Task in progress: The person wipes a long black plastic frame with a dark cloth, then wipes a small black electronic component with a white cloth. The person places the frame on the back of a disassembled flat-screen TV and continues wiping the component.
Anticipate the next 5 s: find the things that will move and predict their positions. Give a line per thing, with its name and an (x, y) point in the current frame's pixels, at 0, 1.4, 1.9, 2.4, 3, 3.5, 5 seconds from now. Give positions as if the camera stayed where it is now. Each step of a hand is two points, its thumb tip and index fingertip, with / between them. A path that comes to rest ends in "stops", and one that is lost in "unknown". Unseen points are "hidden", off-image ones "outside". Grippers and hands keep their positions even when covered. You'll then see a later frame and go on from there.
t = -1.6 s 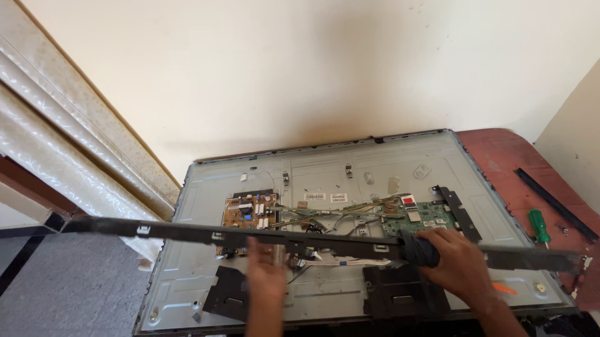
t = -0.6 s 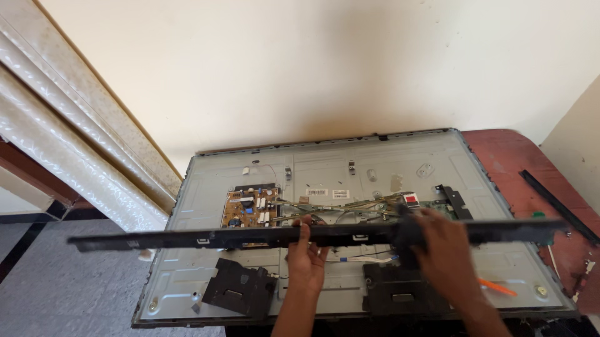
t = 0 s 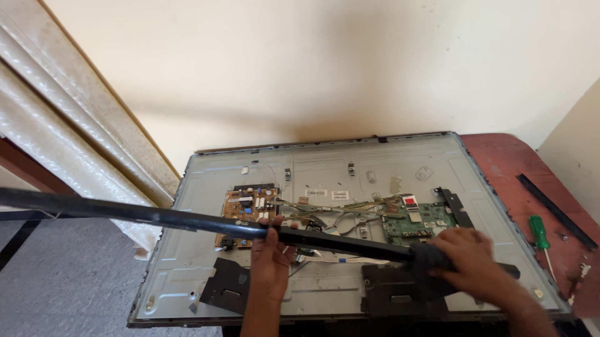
long black plastic frame: (277, 234) (324, 246) (292, 249) (292, 252) (291, 257) (294, 263) (290, 271)
dark cloth: (429, 265) (356, 255) (364, 247) (402, 245) (386, 259) (436, 251) (452, 264)
left hand: (276, 230)/(273, 224) (309, 240)/(308, 236) (297, 239)/(296, 236) (305, 239)/(305, 237) (309, 244)/(308, 242) (310, 250)/(309, 248) (315, 259)/(315, 258)
right hand: (432, 274)/(425, 243) (378, 274)/(363, 246) (395, 274)/(378, 241) (421, 269)/(413, 237) (404, 280)/(397, 246) (435, 265)/(456, 231) (461, 274)/(455, 251)

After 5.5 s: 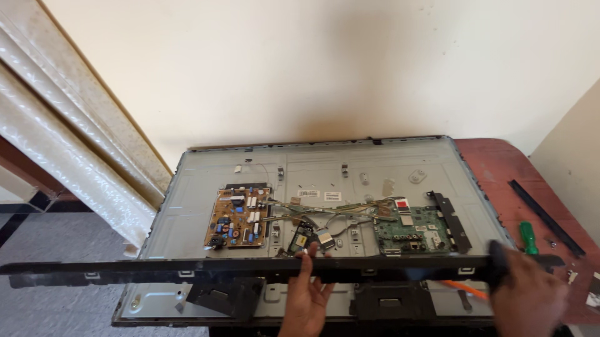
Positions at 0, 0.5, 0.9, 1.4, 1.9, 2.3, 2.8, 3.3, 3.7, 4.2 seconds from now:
long black plastic frame: (284, 269) (269, 269) (289, 265) (274, 270) (273, 268) (290, 262) (298, 269) (332, 264) stops
dark cloth: (498, 263) (492, 255) (388, 259) (464, 239) (430, 254) (411, 253) (414, 260) (459, 273) (460, 270) (445, 250)
left hand: (304, 257)/(305, 255) (279, 259)/(281, 255) (314, 256)/(315, 253) (285, 259)/(286, 254) (294, 255)/(294, 252) (307, 250)/(309, 248) (314, 258)/(316, 253) (288, 269)/(291, 256) (272, 264)/(279, 251) (249, 264)/(273, 253)
right hand: (511, 272)/(505, 253) (500, 265)/(502, 239) (406, 272)/(395, 245) (469, 258)/(471, 223) (442, 263)/(420, 232) (419, 248)/(405, 232) (406, 236)/(410, 237) (443, 224)/(450, 234) (446, 221)/(453, 228) (434, 213)/(443, 214)

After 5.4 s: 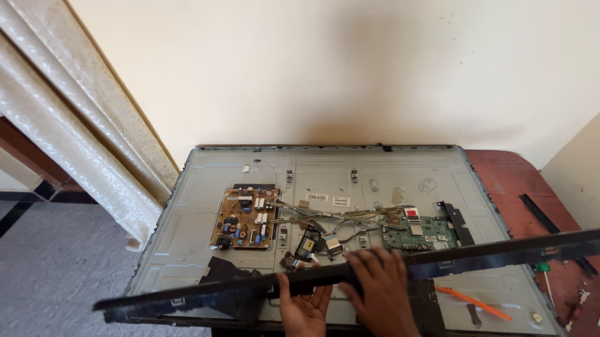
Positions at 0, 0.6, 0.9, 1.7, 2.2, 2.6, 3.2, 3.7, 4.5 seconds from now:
long black plastic frame: (352, 272) (349, 266) (357, 274) (356, 275) (349, 271) (347, 269) (347, 269) (344, 275) (304, 279)
dark cloth: (361, 273) (435, 254) (364, 269) (379, 263) (430, 261) (460, 269) (446, 269) (444, 270) (517, 278)
left hand: (277, 274)/(301, 267) (265, 273)/(288, 265) (280, 274)/(303, 267) (277, 273)/(299, 266) (266, 274)/(289, 265) (264, 274)/(286, 265) (262, 273)/(285, 265) (260, 276)/(285, 267) (216, 280)/(245, 275)
right hand: (347, 281)/(353, 254) (423, 252)/(421, 231) (349, 279)/(345, 255) (364, 279)/(359, 256) (435, 268)/(421, 249) (463, 268)/(454, 248) (460, 274)/(449, 256) (456, 278)/(444, 261) (533, 264)/(528, 256)

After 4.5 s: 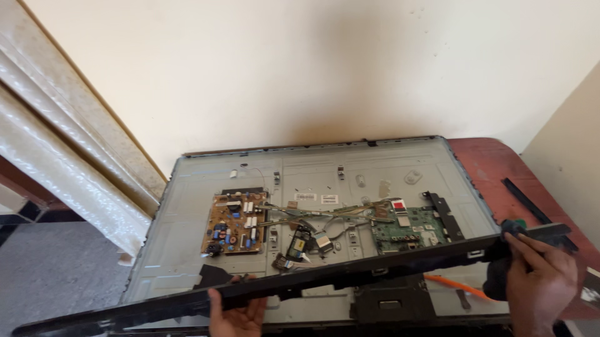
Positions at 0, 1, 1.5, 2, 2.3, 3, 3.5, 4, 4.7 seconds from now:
long black plastic frame: (298, 280) (318, 279) (299, 281) (318, 280) (349, 263) (358, 271) (392, 253) (404, 245) (410, 247)
dark cloth: (502, 262) (427, 269) (527, 267) (484, 263) (353, 264) (343, 265) (384, 252) (357, 261) (379, 258)
left hand: (209, 288)/(238, 280) (234, 286)/(260, 278) (210, 290)/(238, 280) (234, 290)/(261, 281) (267, 280)/(292, 269) (288, 276)/(312, 268) (282, 270)/(291, 258) (295, 277)/(307, 266) (295, 273)/(311, 266)
right hand: (517, 248)/(511, 240) (440, 275)/(432, 258) (543, 250)/(539, 243) (493, 255)/(486, 242) (369, 284)/(354, 271) (347, 292)/(340, 269) (384, 266)/(371, 244) (361, 278)/(340, 256) (383, 274)/(363, 248)

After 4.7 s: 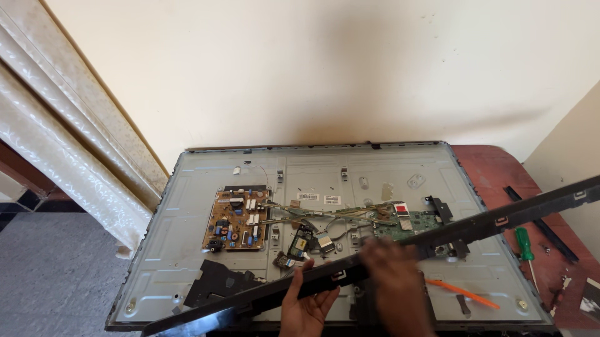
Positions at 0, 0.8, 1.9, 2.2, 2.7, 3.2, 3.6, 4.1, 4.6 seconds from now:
long black plastic frame: (411, 248) (415, 253) (396, 247) (380, 250) (398, 103) (390, 56) (408, 40) (382, 135) (335, 205)
dark cloth: (380, 257) (339, 272) (429, 259) (470, 273) (466, 212) (391, 198) (382, 216) (441, 190) (383, 230)
left hand: (295, 270)/(311, 264) (300, 274)/(316, 269) (268, 270)/(288, 266) (246, 243)/(269, 238) (315, 217)/(323, 194) (391, 138)/(389, 121) outside (366, 127)/(368, 134) (354, 205)/(340, 201)
right hand: (384, 273)/(365, 247) (351, 292)/(333, 273) (417, 257)/(398, 237) (457, 253)/(449, 224) (474, 188)/(488, 162) (394, 164)/(407, 126) (407, 173)/(408, 142) (460, 181)/(439, 169) (401, 221)/(389, 218)

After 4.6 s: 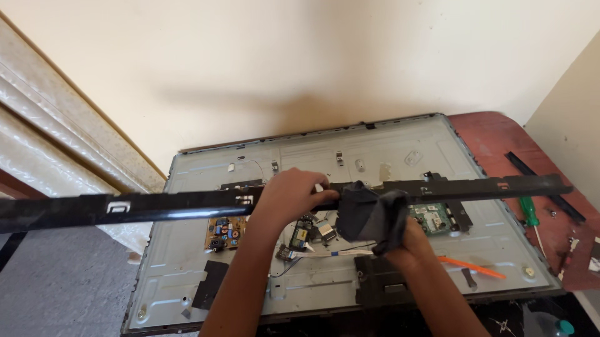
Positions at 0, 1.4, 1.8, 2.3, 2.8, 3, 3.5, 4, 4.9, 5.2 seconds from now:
long black plastic frame: (319, 198) (307, 242) (311, 250) (295, 249) (283, 252) (293, 253) (270, 259) (266, 265) (246, 275) (251, 275)
dark cloth: (373, 215) (408, 269) (408, 233) (378, 232) (458, 225) (403, 245) (486, 224) (440, 240) (457, 238) (457, 240)
left hand: (337, 195)/(324, 193) (307, 236)/(311, 221) (320, 244)/(320, 231) (295, 243)/(301, 230) (283, 245)/(290, 233) (292, 247)/(298, 236) (266, 254)/(275, 241) (261, 258)/(270, 247) (247, 268)/(254, 259) (252, 267)/(259, 257)
right hand: (391, 204)/(378, 202) (424, 237)/(443, 232) (409, 216)/(396, 206) (385, 252)/(365, 227) (457, 226)/(453, 199) (392, 258)/(374, 232) (476, 227)/(466, 201) (420, 250)/(397, 227) (440, 242)/(423, 228) (443, 256)/(423, 227)

